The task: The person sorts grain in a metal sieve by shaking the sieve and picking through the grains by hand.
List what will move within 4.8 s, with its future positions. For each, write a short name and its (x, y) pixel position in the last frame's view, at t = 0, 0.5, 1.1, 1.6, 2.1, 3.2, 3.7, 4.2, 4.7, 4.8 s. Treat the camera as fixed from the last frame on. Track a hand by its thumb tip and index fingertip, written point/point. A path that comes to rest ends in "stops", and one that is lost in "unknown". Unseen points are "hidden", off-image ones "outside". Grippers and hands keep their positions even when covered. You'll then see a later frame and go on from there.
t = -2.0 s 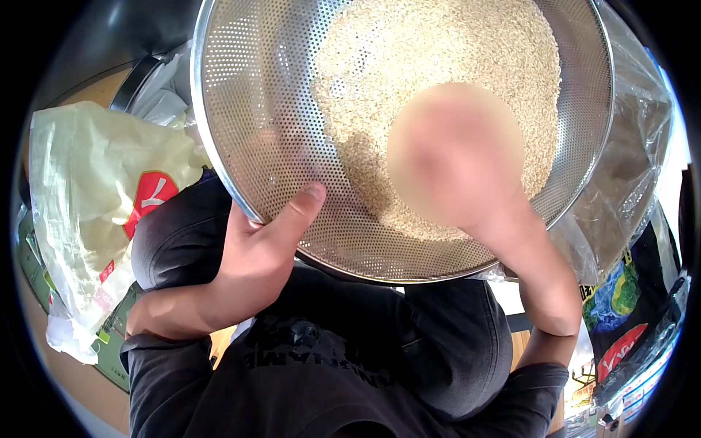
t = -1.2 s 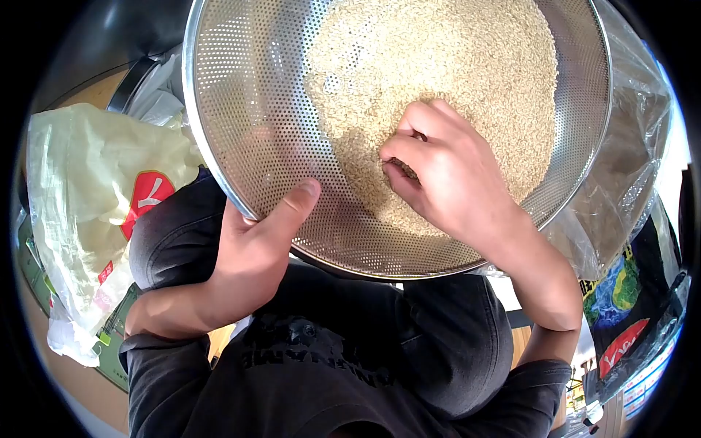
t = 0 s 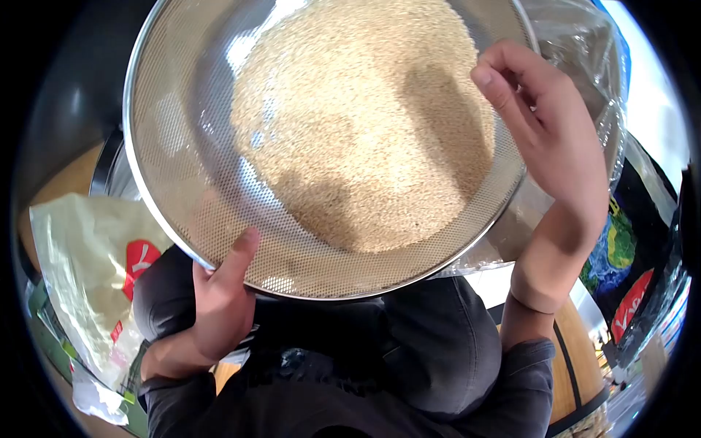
round perforated metal sieve with grain: (334, 118) (341, 106) (340, 107) (334, 113) (333, 115) (337, 125) (349, 187) (318, 204) (346, 194) (324, 189)
left hand: (246, 236)/(241, 204) (239, 234)/(231, 201) (239, 234)/(230, 202) (240, 235)/(234, 204) (244, 236)/(235, 203) (228, 218)/(232, 185) (171, 249)/(213, 206) (159, 242)/(195, 208) (192, 261)/(215, 225) (176, 256)/(200, 219)
right hand: (476, 77)/(487, 86) (498, 92)/(498, 89) (489, 87)/(486, 77) (478, 81)/(478, 77) (475, 84)/(474, 77) (556, 73)/(563, 74) (644, 153)/(635, 124) (596, 128)/(593, 105) (571, 116)/(567, 99) (571, 117)/(573, 98)

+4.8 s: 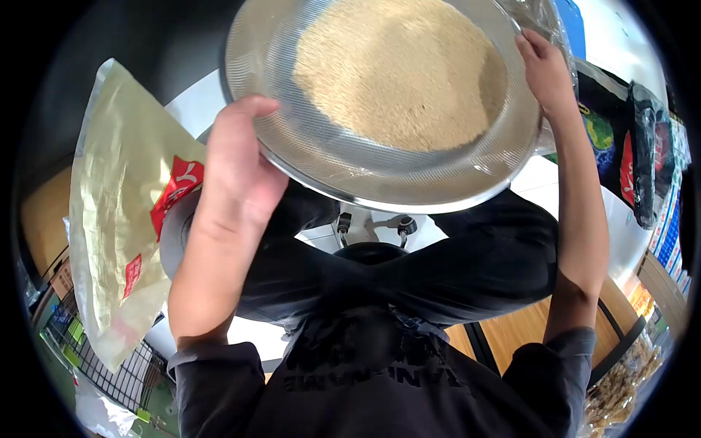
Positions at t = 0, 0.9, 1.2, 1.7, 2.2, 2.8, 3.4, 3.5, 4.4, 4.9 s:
round perforated metal sieve with grain: (383, 79) (379, 80) (374, 86) (374, 86) (374, 87) (376, 83) (387, 69) (387, 67) (372, 86) (371, 88)
left hand: (280, 93)/(296, 82) (296, 98)/(306, 94) (288, 102)/(301, 93) (291, 99)/(304, 92) stops
right hand: (523, 37)/(524, 31) (427, 94)/(420, 81) (422, 101)/(414, 90) (422, 94)/(418, 86) (435, 87)/(429, 82) (433, 83)/(427, 81) (544, 56)/(546, 55) (546, 58)/(548, 56) (418, 100)/(414, 91) (422, 101)/(418, 93)

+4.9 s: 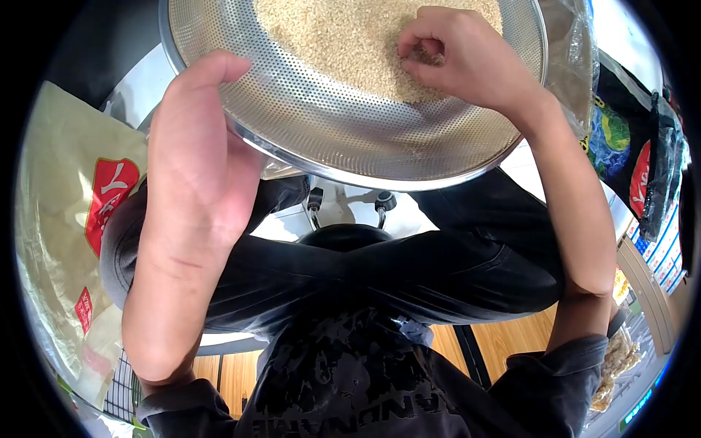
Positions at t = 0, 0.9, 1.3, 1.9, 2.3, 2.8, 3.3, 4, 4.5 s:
round perforated metal sieve with grain: (355, 39) (355, 38) (362, 33) (357, 43) (357, 45) (356, 45) (355, 42) outside outside
right hand: (422, 64)/(418, 54) (524, 11)/(521, 8) (558, 34)/(560, 36) (423, 60)/(412, 50) (425, 67)/(417, 56) (419, 67)/(415, 59) (416, 64)/(412, 54) (422, 61)/(431, 55) (567, 7)/(560, 6)

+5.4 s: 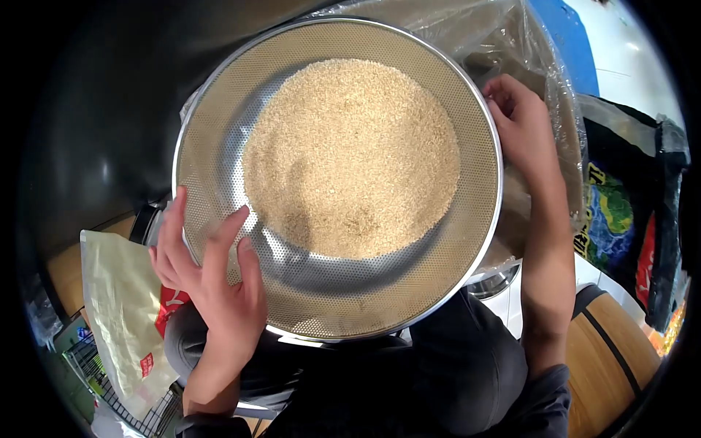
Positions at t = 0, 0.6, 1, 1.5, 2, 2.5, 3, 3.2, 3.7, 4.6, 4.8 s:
round perforated metal sieve with grain: (338, 177) (355, 158) (378, 157) (358, 164) (374, 161) (367, 160) (372, 157) (371, 160) (353, 169) (302, 198) (308, 192)
left hand: (233, 248)/(231, 213) (346, 207)/(372, 163) (398, 229)/(406, 216) (340, 133)/(355, 131) (364, 114)/(368, 110) (399, 217)/(407, 222) (305, 80)/(306, 77) (298, 79)/(303, 75) (322, 129)/(335, 144) (391, 309)/(366, 258) (395, 318)/(365, 258)
right hand: (488, 103)/(488, 99) (491, 109)/(487, 98) (482, 123)/(478, 99) (481, 129)/(479, 101) (482, 132)/(479, 103) (480, 131)/(477, 101) (482, 131)/(480, 101) (481, 133)/(478, 102) (476, 131)/(471, 101) (354, 208)/(323, 186) (282, 211)/(255, 200)

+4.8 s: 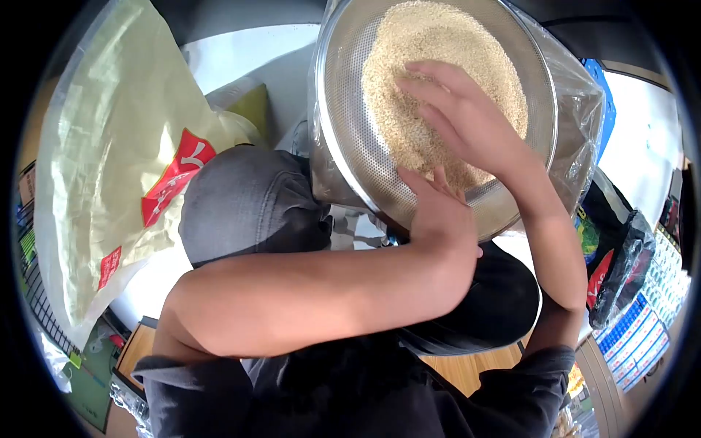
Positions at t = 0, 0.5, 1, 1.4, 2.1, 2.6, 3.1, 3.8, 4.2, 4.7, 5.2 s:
round perforated metal sieve with grain: (436, 107) (434, 113) (435, 118) (431, 118) (428, 111) (437, 107) (437, 108) (429, 110) (426, 111) stops
left hand: (465, 239)/(456, 182) (396, 292)/(452, 227) (401, 292)/(457, 238) (388, 285)/(451, 217) (396, 296)/(465, 229) (423, 271)/(468, 223) (429, 264)/(472, 219) (423, 271)/(474, 221) (407, 284)/(474, 225) (397, 293)/(473, 235) (399, 290)/(476, 231)
right hand: (426, 109)/(407, 85) (380, 98)/(378, 86) (376, 93)/(376, 86) (378, 94)/(376, 88) (463, 66)/(455, 71) (581, 108)/(575, 108) (582, 105)/(576, 99) (434, 125)/(438, 124) (427, 120)/(424, 113) stops

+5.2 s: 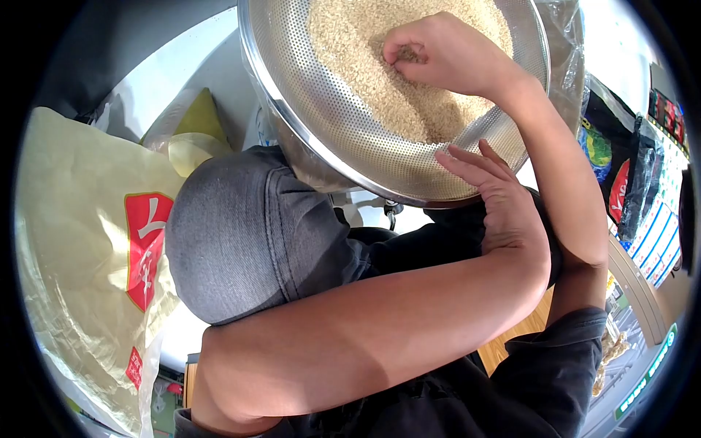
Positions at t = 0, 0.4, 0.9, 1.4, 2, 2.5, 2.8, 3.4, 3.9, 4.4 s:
round perforated metal sieve with grain: (394, 57) (396, 53) (410, 43) (405, 45) (401, 52) (401, 50) (400, 51) (399, 54) stops
left hand: (430, 265)/(493, 173) (440, 258)/(487, 171) (455, 231)/(492, 156) (449, 231)/(486, 158) (453, 233)/(484, 162) (448, 238)/(486, 165) (459, 212)/(485, 161) (446, 249)/(489, 163) (456, 237)/(488, 163) (438, 249)/(487, 167)
right hand: (400, 65)/(392, 57) (447, 43)/(444, 34) (559, 44)/(558, 38) (516, 45)/(500, 39) (436, 106)/(436, 112) outside (456, 1)/(440, 2) (356, 9)/(334, 12) outside outside

